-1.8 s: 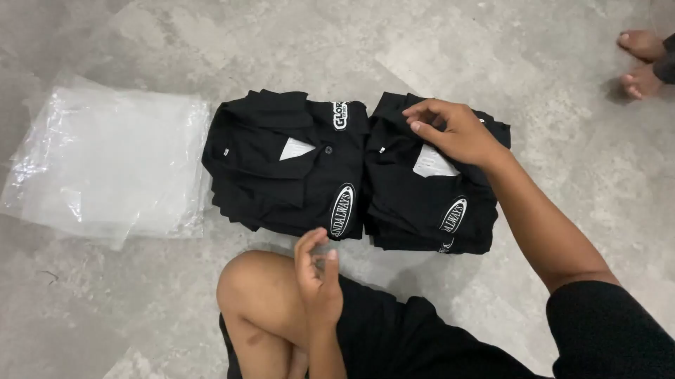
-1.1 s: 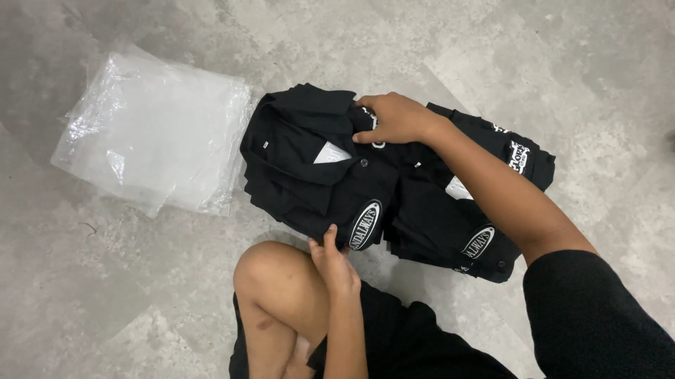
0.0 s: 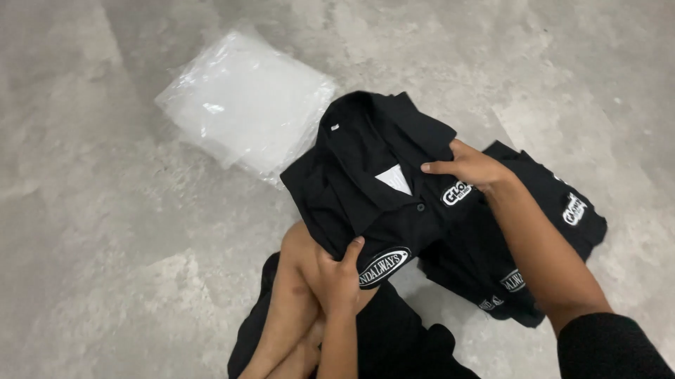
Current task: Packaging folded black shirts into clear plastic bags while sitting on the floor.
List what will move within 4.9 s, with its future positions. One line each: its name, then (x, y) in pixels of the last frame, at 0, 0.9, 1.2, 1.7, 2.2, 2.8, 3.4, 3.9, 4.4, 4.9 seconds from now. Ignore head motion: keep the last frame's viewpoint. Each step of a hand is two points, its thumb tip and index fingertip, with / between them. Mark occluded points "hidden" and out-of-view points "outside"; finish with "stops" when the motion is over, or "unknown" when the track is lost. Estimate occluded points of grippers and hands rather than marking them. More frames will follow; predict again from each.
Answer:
folded black shirt with white logos: (378, 187) (185, 298) (177, 312) stops
clear plastic bag: (248, 103) (248, 103) (248, 103) (157, 231) (162, 345) (184, 315) (177, 315) (177, 308) (189, 304) (122, 350)
left hand: (359, 236)/(337, 223) (174, 348)/(161, 365) (159, 352)/(137, 365) (119, 368)/(137, 350) outside (131, 373)/(149, 362) outside/(143, 372) outside (136, 378)/(106, 377) (167, 355)/(144, 359)
right hand: (423, 167)/(419, 148) (211, 244)/(212, 225) (237, 172)/(228, 140) (178, 306)/(181, 302) (217, 337)/(219, 338) (200, 278)/(204, 256) (205, 257)/(206, 255) (208, 238)/(206, 237) (207, 251)/(203, 248) (215, 268)/(195, 256)

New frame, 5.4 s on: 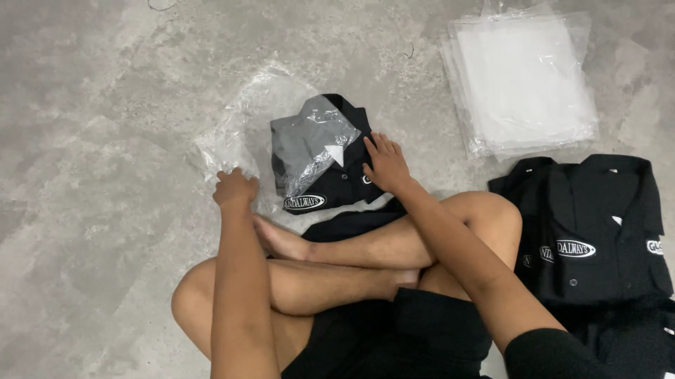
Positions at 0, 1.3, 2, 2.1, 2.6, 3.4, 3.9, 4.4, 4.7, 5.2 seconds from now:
folded black shirt with white logos: (325, 154) (387, 158) (387, 161) (385, 154) (392, 162) (387, 172) (397, 152) (397, 151) (399, 146) (393, 140)
clear plastic bag: (276, 135) (230, 142) (234, 53) (247, 54) (266, 85) (278, 101) (278, 101) (270, 105) (282, 106) (307, 98)
left hand: (253, 180)/(237, 171) (275, 179)/(261, 169) (319, 141)/(309, 121) (294, 127)/(279, 107) (323, 166)/(304, 153) (353, 174)/(343, 184) (313, 177)/(305, 149) (299, 175)/(291, 177) (301, 171)/(299, 172) (322, 157)/(321, 158)
right hand: (364, 165)/(366, 139) (370, 180)/(380, 141) (356, 137)/(366, 108) (357, 132)/(370, 104) (380, 140)/(377, 127) (361, 195)/(372, 159) (376, 173)/(387, 137) (377, 174)/(386, 138) (378, 165)/(393, 130) (373, 157)/(393, 122)

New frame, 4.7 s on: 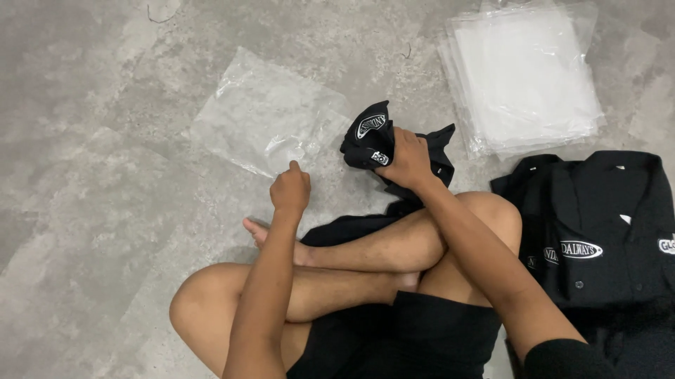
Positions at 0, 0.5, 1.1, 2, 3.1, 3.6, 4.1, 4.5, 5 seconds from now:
folded black shirt with white logos: (394, 149) (387, 144) (384, 160) (374, 152) (360, 144) (358, 148) (352, 160) (347, 160) (356, 169)
clear plastic bag: (270, 116) (288, 109) (305, 103) (322, 113) (320, 91) (326, 116) (321, 138) (326, 133) (340, 146)
left hand: (298, 177)/(297, 178) (316, 163)/(317, 164) (336, 164)/(336, 161) (354, 177)/(355, 173) (318, 151)/(300, 150) (352, 157)/(342, 163) (307, 168)/(303, 180) (316, 169)/(306, 180) (344, 184)/(320, 193)
right hand: (375, 169)/(389, 134) (369, 161)/(387, 126) (356, 177)/(363, 141) (343, 169)/(352, 127) (350, 158)/(376, 100) (343, 160)/(374, 99) (363, 171)/(374, 162) (386, 146)/(390, 135) (392, 141)/(393, 139)

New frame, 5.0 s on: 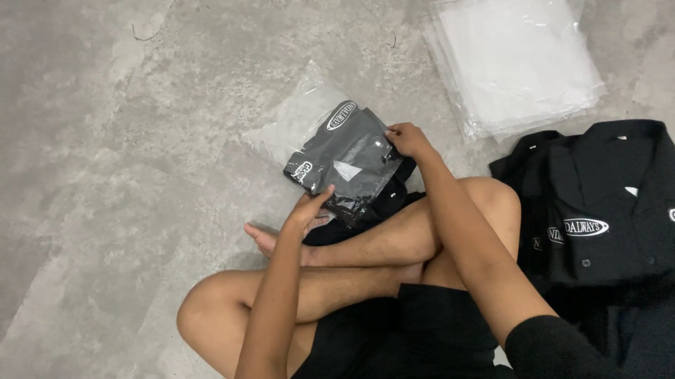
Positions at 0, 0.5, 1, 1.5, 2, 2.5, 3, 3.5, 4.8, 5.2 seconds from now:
folded black shirt with white logos: (351, 163) (339, 154) (340, 156) (325, 147) (312, 141) (309, 141) (313, 137) (298, 144) (316, 147) (327, 136)
clear plastic bag: (325, 142) (321, 131) (325, 132) (308, 122) (300, 118) (301, 119) (301, 115) (284, 124) (308, 134) (322, 131)
left hand: (337, 180)/(317, 191) (324, 183)/(301, 187) (315, 177)/(309, 184) (345, 183)/(316, 148) (341, 189)/(328, 157) (325, 174)/(318, 157) (325, 168)/(325, 163) (330, 167)/(320, 142) (282, 154)/(283, 171) (306, 158)/(310, 165)
right hand: (386, 132)/(387, 129) (388, 140)/(392, 139) (368, 148)/(380, 145) (402, 144)/(382, 152) (356, 151)/(347, 148) (341, 161)/(344, 159) (344, 149)/(349, 143) (323, 167)/(330, 144) (349, 160)/(338, 159) (356, 154)/(346, 153)

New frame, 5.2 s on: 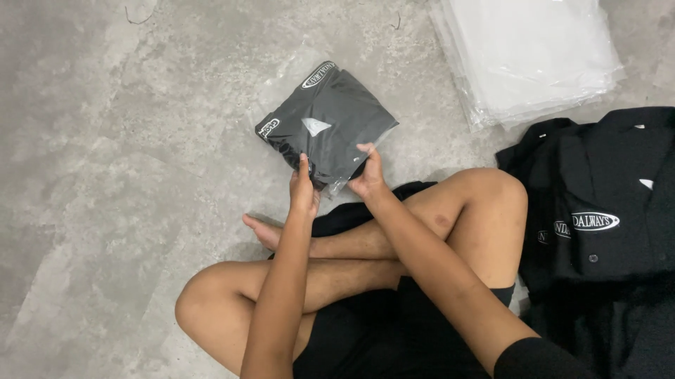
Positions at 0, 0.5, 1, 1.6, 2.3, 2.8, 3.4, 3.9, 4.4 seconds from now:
folded black shirt with white logos: (325, 126) (312, 124) (320, 129) (326, 122) (313, 122) (315, 121) (314, 121) (311, 118) (308, 117)
clear plastic bag: (320, 121) (307, 116) (323, 127) (330, 128) (318, 124) (317, 125) (318, 128) (314, 123) (310, 123)
left hand: (303, 149)/(308, 155) (342, 158)/(342, 149) (368, 172)/(353, 151) (307, 149)/(300, 164) (336, 168)/(326, 161) (352, 167)/(344, 152) (288, 166)/(265, 158) (314, 166)/(279, 149) (319, 166)/(293, 141)
right hand: (356, 144)/(346, 144) (342, 156)/(338, 155) (347, 148)/(335, 149) (351, 138)/(342, 137) (352, 149)/(343, 159) (362, 142)/(349, 149) (361, 136)/(361, 104) (353, 140)/(360, 108) (337, 158)/(342, 126)

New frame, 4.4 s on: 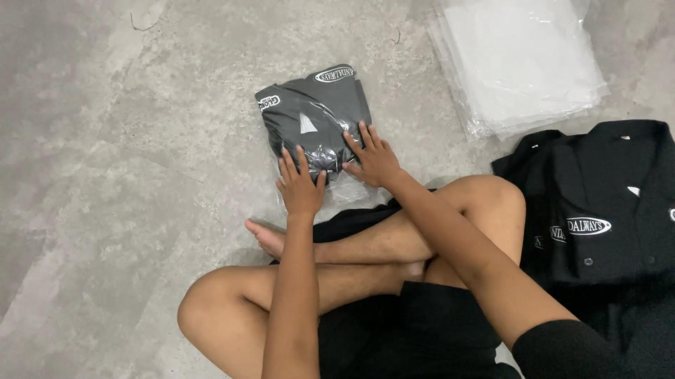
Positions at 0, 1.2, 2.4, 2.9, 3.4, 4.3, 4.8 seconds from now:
folded black shirt with white logos: (314, 124) (325, 129) (329, 127) (315, 134) stops
clear plastic bag: (316, 131) (328, 133) (331, 132) (317, 139) stops
left hand: (324, 172)/(298, 148) (318, 179)/(299, 172) (326, 174)/(312, 151) (313, 190)/(304, 172) (330, 209)/(332, 181) (339, 214)/(336, 206) (343, 214)/(340, 203)
right hand: (342, 165)/(346, 134) (363, 146)/(367, 136) (342, 146)/(339, 129) (348, 169)/(355, 139) (348, 198)/(346, 181) (358, 203)/(356, 199) (360, 199)/(358, 200)

